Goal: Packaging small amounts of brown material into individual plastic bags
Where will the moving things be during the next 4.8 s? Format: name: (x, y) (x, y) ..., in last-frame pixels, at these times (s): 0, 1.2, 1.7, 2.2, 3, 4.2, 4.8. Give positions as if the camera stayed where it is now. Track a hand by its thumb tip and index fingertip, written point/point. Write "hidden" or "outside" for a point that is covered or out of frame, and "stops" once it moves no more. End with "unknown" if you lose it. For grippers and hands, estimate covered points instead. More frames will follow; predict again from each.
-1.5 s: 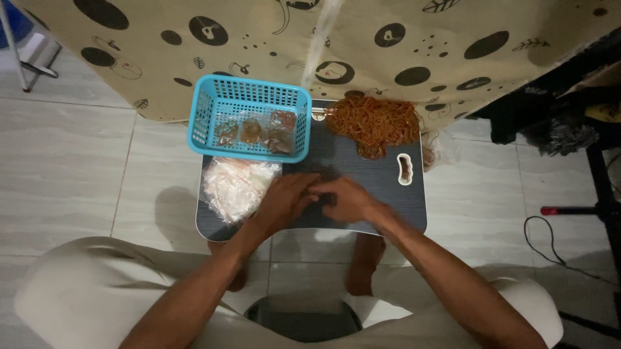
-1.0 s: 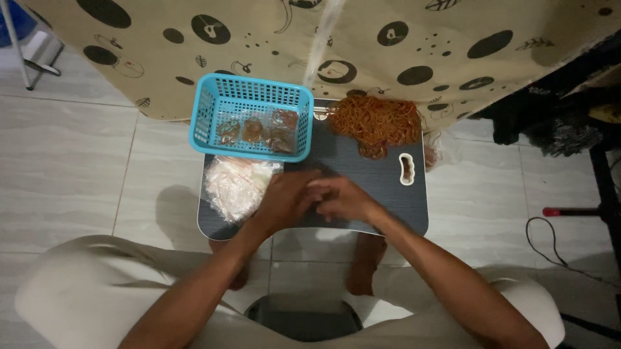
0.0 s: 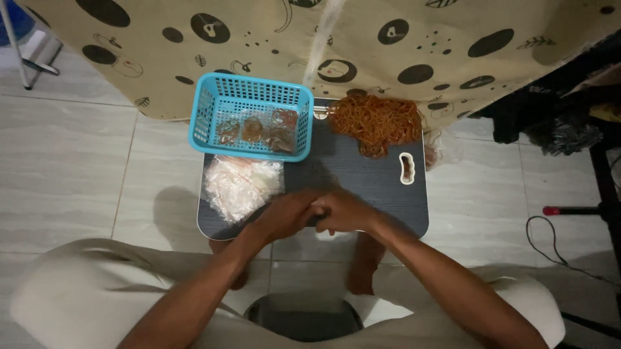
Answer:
small clear plastic bag: hidden (298, 181) (303, 181) (312, 185) hidden (301, 191) (302, 188)
left hand: (322, 209)/(324, 199) (300, 182)/(301, 179) (305, 186)/(305, 177) (315, 189)/(318, 177) (323, 203)/(331, 181) (319, 206)/(321, 184) (317, 202)/(317, 184)
right hand: (314, 230)/(319, 221) (325, 180)/(325, 176) (330, 175)/(332, 177) (318, 186)/(315, 183) (318, 218)/(311, 207) (312, 223)/(308, 212) (324, 200)/(310, 185)

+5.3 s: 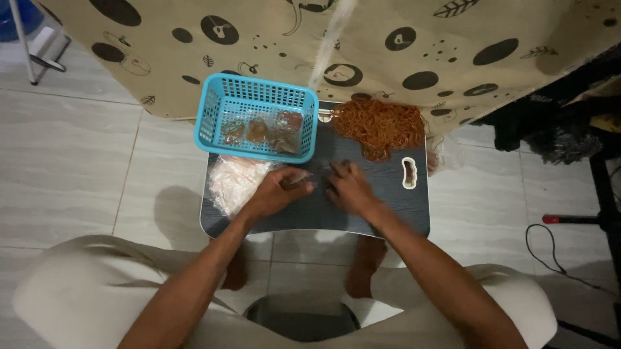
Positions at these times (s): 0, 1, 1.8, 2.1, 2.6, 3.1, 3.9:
small clear plastic bag: (300, 181) (303, 182) (309, 187) (307, 187) (307, 188) (311, 187) (316, 187)
right hand: (328, 194)/(327, 181) (331, 174)/(327, 167) (323, 185)/(320, 177) (319, 196)/(309, 182) (318, 199)/(309, 187) (320, 208)/(304, 186) (320, 196)/(311, 181)

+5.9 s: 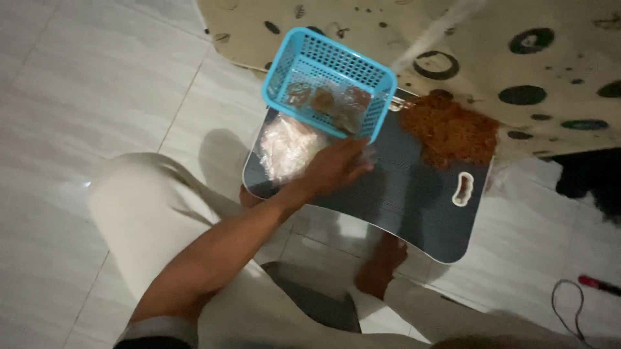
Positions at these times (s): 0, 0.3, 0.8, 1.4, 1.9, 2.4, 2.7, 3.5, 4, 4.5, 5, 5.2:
small clear plastic bag: (368, 155) (366, 158) (366, 164) (374, 166) (371, 168) (375, 174) (374, 172) (371, 167) (367, 169) (367, 170) (371, 171) (372, 171)
brown rubber band: hidden hidden hidden hidden hidden hidden hidden hidden hidden (400, 174) (393, 170) (387, 170)
left hand: (369, 167)/(370, 141) (369, 168)/(371, 145) (373, 173)/(373, 152) (373, 176)/(377, 153) (375, 180)/(379, 156) (376, 182)/(384, 165) (375, 186)/(384, 170) (371, 175)/(377, 157) (369, 176)/(373, 160) (370, 179)/(374, 163) stops

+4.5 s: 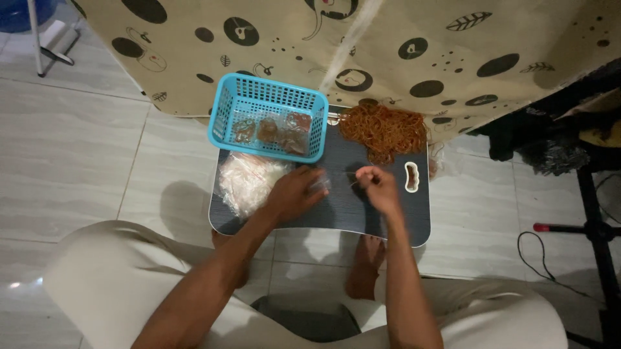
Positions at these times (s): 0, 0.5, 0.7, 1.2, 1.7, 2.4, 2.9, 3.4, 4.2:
brown rubber band: (352, 178) (345, 177) (340, 178) (331, 182) hidden hidden hidden hidden hidden
right hand: (359, 176)/(356, 174) (356, 176)/(352, 172) (351, 178)/(348, 175) (337, 186)/(331, 181) (344, 176)/(339, 168) (344, 192)/(342, 185) (344, 197)/(345, 190) (344, 178)/(344, 178) (338, 197)/(326, 177)

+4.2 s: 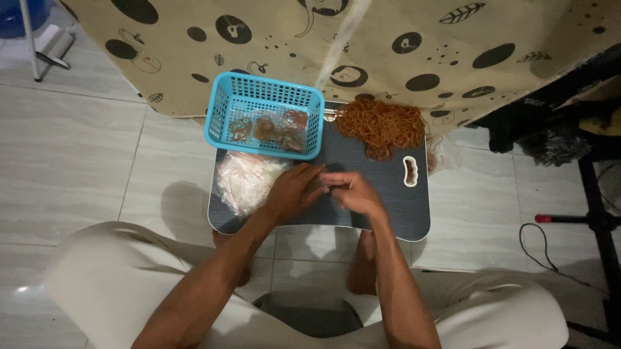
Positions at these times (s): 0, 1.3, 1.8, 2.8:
small clear plastic bag: (319, 183) (319, 189) (323, 188) (331, 174)
left hand: (323, 187)/(324, 170) (314, 175)/(319, 173) (318, 173)/(321, 172) (322, 172)/(322, 174)
right hand: (335, 193)/(323, 174) (329, 185)/(328, 178) (335, 182)/(336, 175) (330, 181)/(327, 160)

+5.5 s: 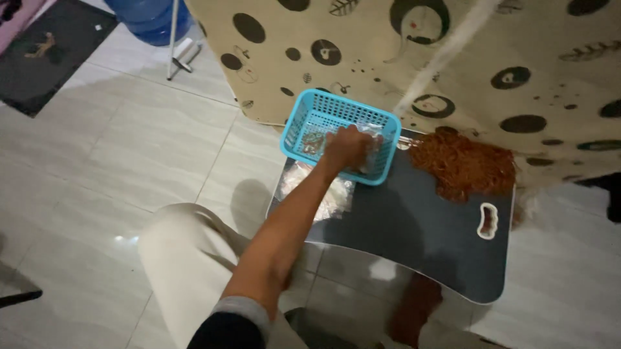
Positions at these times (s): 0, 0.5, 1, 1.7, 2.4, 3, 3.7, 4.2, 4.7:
small clear plastic bag: hidden hidden hidden (348, 200) (376, 220) (385, 224) (377, 230) (376, 228) (385, 227)
left hand: (367, 148)/(368, 146) (322, 193)/(316, 186) (334, 212)/(335, 196) (352, 207)/(349, 202) (374, 210)/(375, 210) (392, 232)/(388, 220) (381, 219)/(384, 217) (380, 215)/(384, 215) (390, 237)/(386, 209)

